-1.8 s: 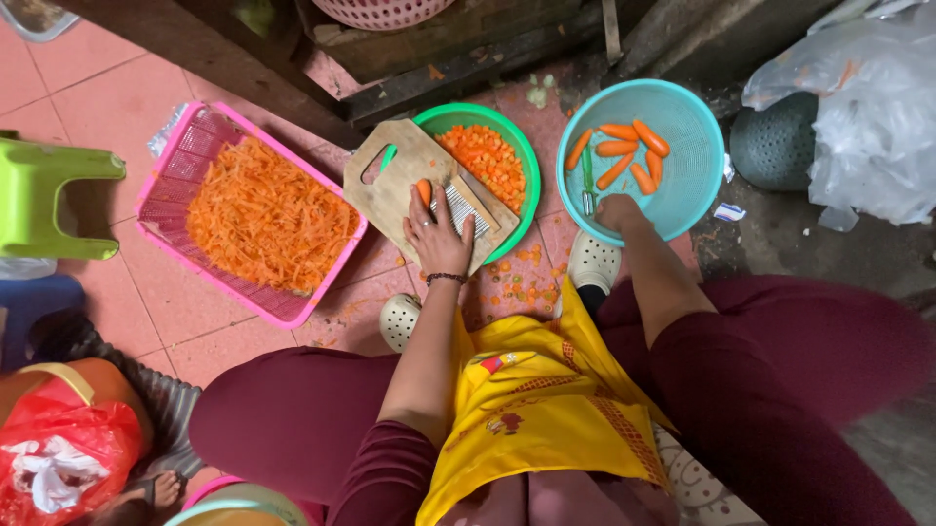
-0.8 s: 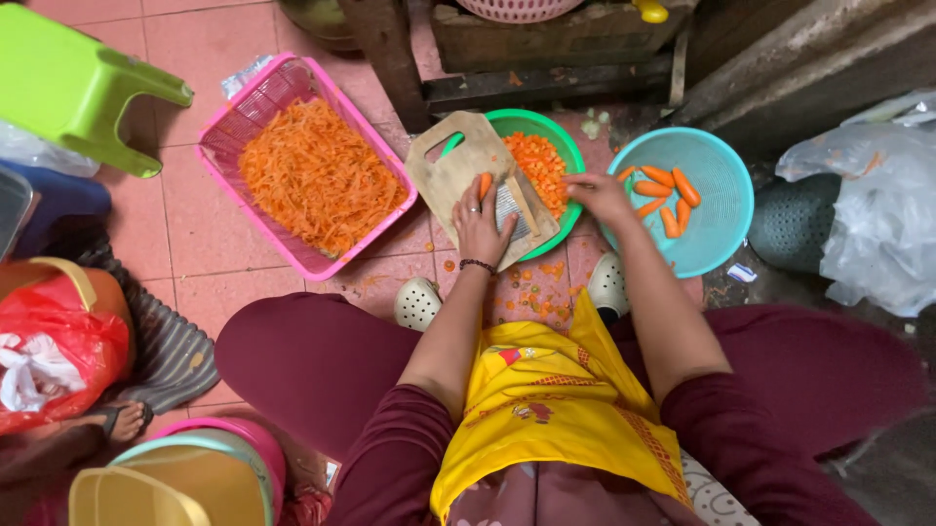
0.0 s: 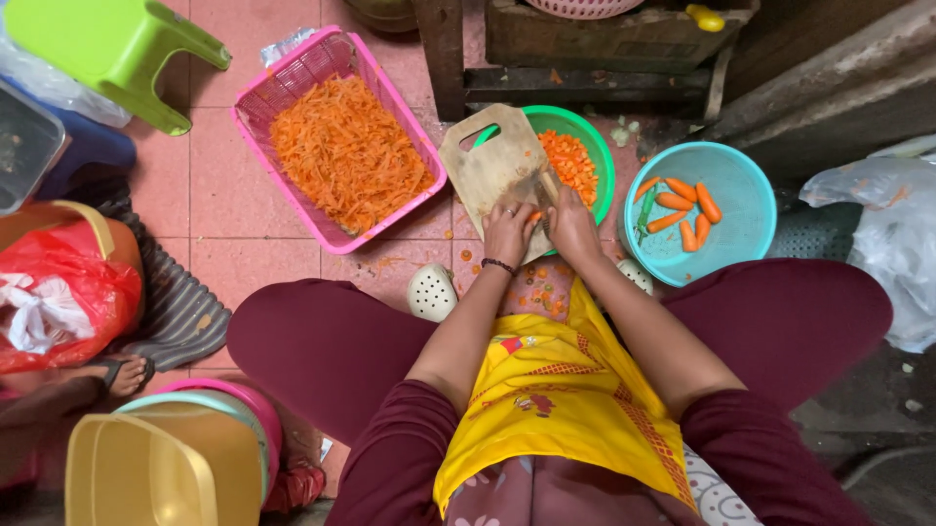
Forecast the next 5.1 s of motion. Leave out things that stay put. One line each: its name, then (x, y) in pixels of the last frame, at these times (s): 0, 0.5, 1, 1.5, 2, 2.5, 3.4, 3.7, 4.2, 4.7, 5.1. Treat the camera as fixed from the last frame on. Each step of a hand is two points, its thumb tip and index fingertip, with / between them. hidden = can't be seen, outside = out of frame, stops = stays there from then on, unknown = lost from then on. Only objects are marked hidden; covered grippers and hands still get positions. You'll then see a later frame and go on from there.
crinkle cutter with wooden handle: (547, 191) (538, 195) (569, 203) (540, 199) (544, 209) (543, 198) (545, 196) (539, 198) (548, 192) (542, 201) (532, 199)
right hand: (552, 212)/(559, 198) (544, 212)/(543, 203) (576, 219)/(581, 208) (547, 211)/(546, 204) (552, 224)/(551, 214) (542, 206)/(548, 194) (549, 214)/(554, 185) (537, 207)/(545, 189) (553, 203)/(563, 189) (543, 213)/(546, 208) (542, 218)/(540, 209)

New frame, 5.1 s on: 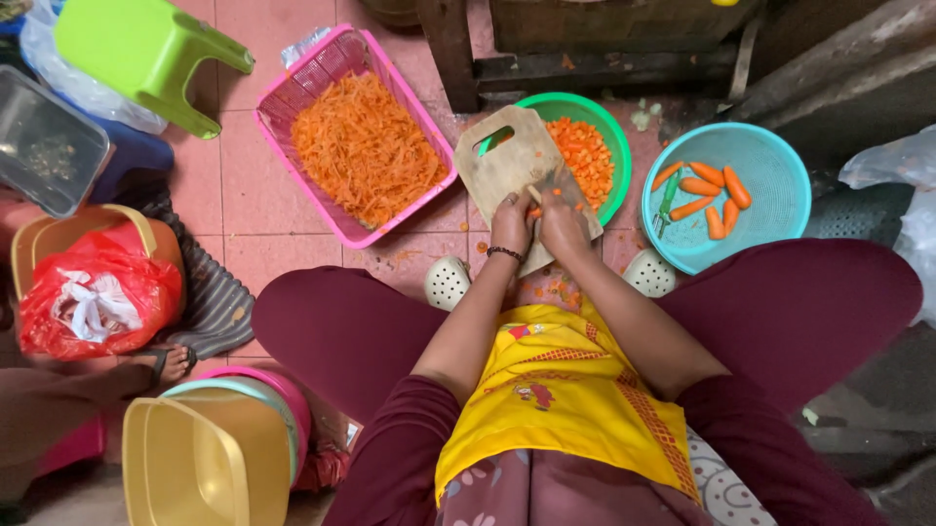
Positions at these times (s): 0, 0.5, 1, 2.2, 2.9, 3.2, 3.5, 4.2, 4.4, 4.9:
crinkle cutter with wooden handle: (538, 196) (541, 194) (572, 180) (545, 190) (536, 199) (560, 190) (548, 190) (535, 201) (541, 198) (576, 174)
peeled carrot: (534, 213) (532, 213) (554, 201) (529, 210) (528, 208) (539, 200) (530, 212) (527, 212) (528, 214) (545, 193)
left hand: (538, 215)/(533, 207) (529, 215)/(526, 212) (551, 206)/(548, 194) (527, 216)/(525, 203) (524, 214)/(520, 207) (526, 215)/(538, 208) (531, 222)/(524, 210) (532, 214)/(528, 213) (523, 216)/(522, 214) (558, 214)/(546, 206)
right hand: (547, 215)/(546, 206) (545, 212)/(549, 207) (575, 185)/(587, 166) (544, 209)/(551, 193) (539, 215)/(543, 202) (562, 196)/(575, 181) (551, 209)/(554, 183) (538, 220)/(544, 214) (544, 218)/(550, 209) (581, 181)/(593, 161)

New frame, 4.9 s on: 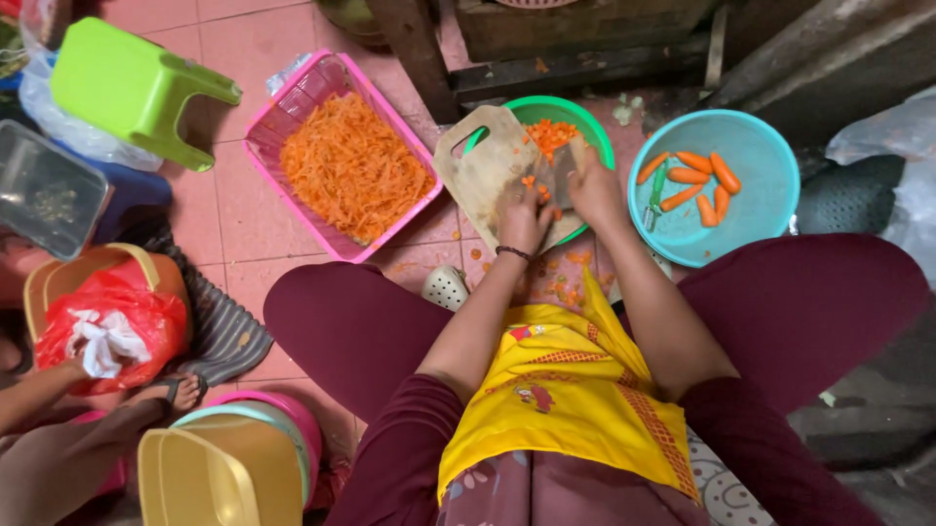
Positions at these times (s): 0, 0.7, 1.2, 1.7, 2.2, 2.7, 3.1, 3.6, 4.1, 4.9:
crinkle cutter with wooden handle: (567, 169) (519, 206) (536, 182) (526, 185) (536, 185) (548, 193) (553, 190) (548, 186) (543, 188) (537, 187)
peeled carrot: (538, 191) (484, 180) (525, 206) (515, 202) (523, 205) (533, 216) (539, 219) (535, 211) (535, 215) (527, 211)
left hand: (553, 211)/(541, 203) (478, 179)/(477, 163) (521, 206)/(517, 199) (523, 207)/(518, 202) (521, 203)/(521, 174) (524, 222)/(528, 196) (531, 227)/(528, 210) (532, 221)/(523, 210) stops
right hand: (573, 177)/(584, 155) (525, 228)/(528, 222) (541, 204)/(545, 193) (535, 210)/(535, 199) (540, 208)/(544, 196) (558, 211)/(562, 204) (564, 205)/(568, 197) (561, 203)/(565, 195) (550, 211)/(553, 196) (538, 210)/(542, 197)

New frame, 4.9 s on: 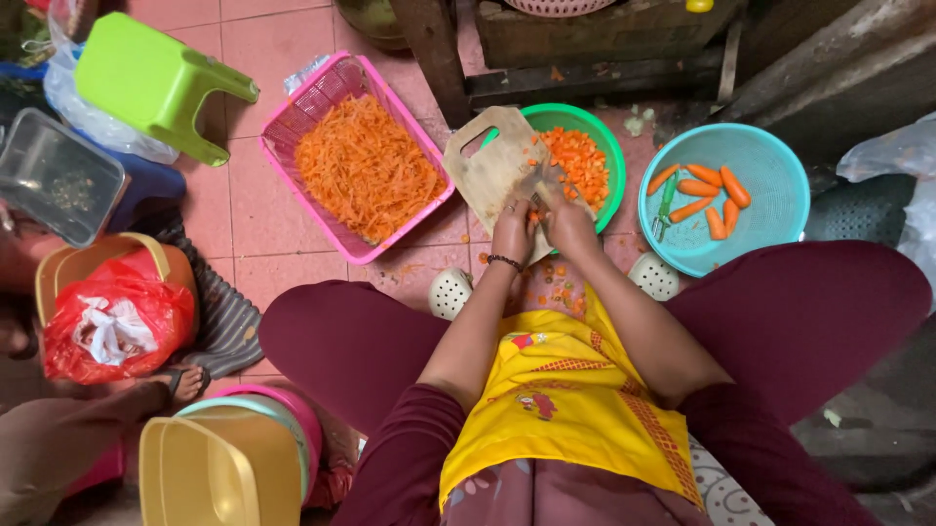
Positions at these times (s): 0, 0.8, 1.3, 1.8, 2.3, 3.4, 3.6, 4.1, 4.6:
wooden cutting board: (509, 183) (516, 185) (518, 193) (512, 206) (497, 208) (533, 196) (549, 195) (543, 189) (546, 199)
crinkle cutter with wooden handle: (544, 193) (537, 205) (592, 151) (616, 113) (619, 123) (702, 114) (749, 167) (721, 204) (564, 216)
peeled carrot: (690, 209) (690, 209) (690, 209) (690, 209) (690, 209) (690, 209) (697, 208) (717, 205) (544, 189)
left hand: (539, 222)/(532, 214) (504, 210)/(500, 199) (502, 217)/(470, 192) (492, 226)/(467, 202) (471, 228)/(454, 212) (498, 210)/(485, 196) (515, 213)/(482, 187) (508, 205)/(487, 196) (527, 221)/(529, 185)
right hand: (545, 215)/(549, 203) (537, 216)/(541, 206) (591, 171)/(595, 161) (621, 134)/(623, 123) (631, 144)/(626, 137) (691, 127)/(707, 121) (747, 154)/(757, 163) (702, 215)/(716, 213) (577, 226)/(569, 204)

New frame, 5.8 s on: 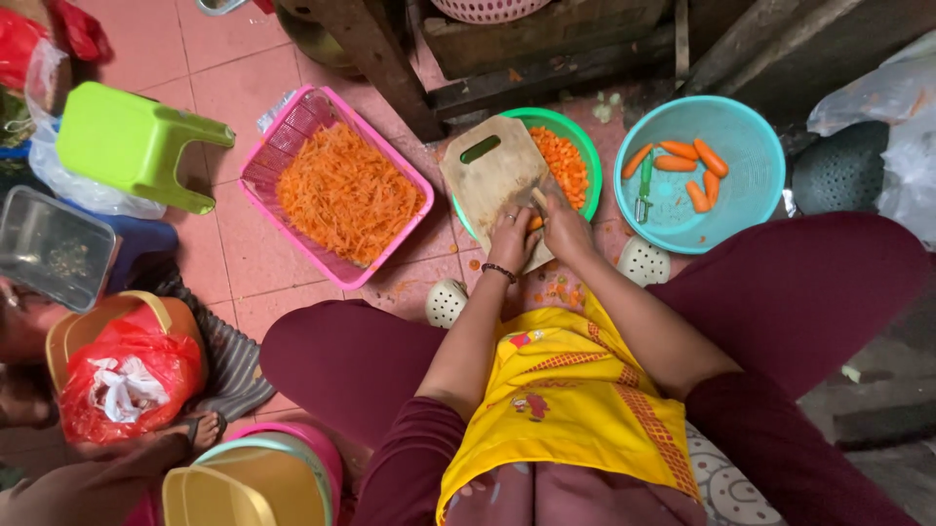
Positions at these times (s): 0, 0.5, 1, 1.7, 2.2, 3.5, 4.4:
crinkle cutter with wooden handle: (540, 200) (550, 194) (521, 204) (521, 199) (516, 205) (536, 190) (516, 206)
peeled carrot: (534, 222) (512, 207) (517, 221) (511, 217) (511, 221) (520, 216) (510, 227)
left hand: (539, 235)/(535, 216) (508, 217)/(500, 204) (522, 231)/(517, 215) (512, 220)/(507, 210) (515, 221)/(508, 213) (510, 226)/(518, 217) (509, 232)/(505, 227)
right hand: (545, 216)/(546, 201) (558, 213)/(561, 196) (532, 221)/(525, 203) (529, 219)/(532, 213) (525, 228)/(527, 217) (541, 206)/(548, 189) (525, 225)/(526, 216)

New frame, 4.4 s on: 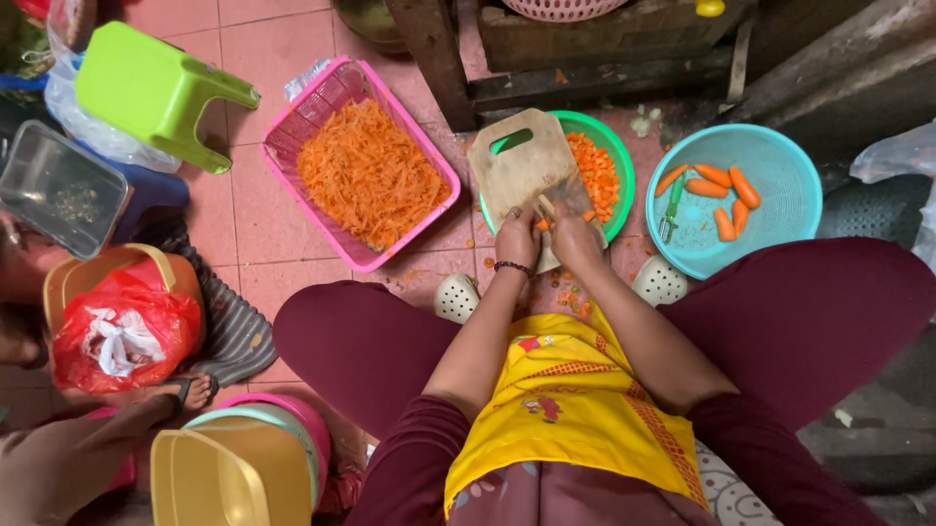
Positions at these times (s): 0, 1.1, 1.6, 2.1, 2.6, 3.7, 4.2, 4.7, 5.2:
crinkle cutter with wooden handle: (550, 205) (561, 193) (596, 186) (547, 201) (545, 200) (550, 198) (540, 209) (540, 206) (548, 198)
peeled carrot: (541, 225) (544, 210) (530, 204) (515, 199) (535, 224) (536, 218) (533, 223) (534, 214) hidden
left hand: (537, 230)/(534, 224) (544, 211)/(538, 209) (579, 206)/(562, 191) (521, 202)/(512, 194) (533, 226)/(532, 215) (535, 225)/(531, 214) (536, 226)/(534, 216) (535, 222)/(533, 218) (534, 217)/(529, 214)
right hand: (556, 226)/(558, 216) (569, 202)/(579, 181) (598, 199)/(611, 181) (543, 225)/(548, 217) (550, 220)/(554, 204) (556, 220)/(558, 210) (551, 226)/(551, 219) (546, 226)/(548, 214) (549, 216)/(556, 205)

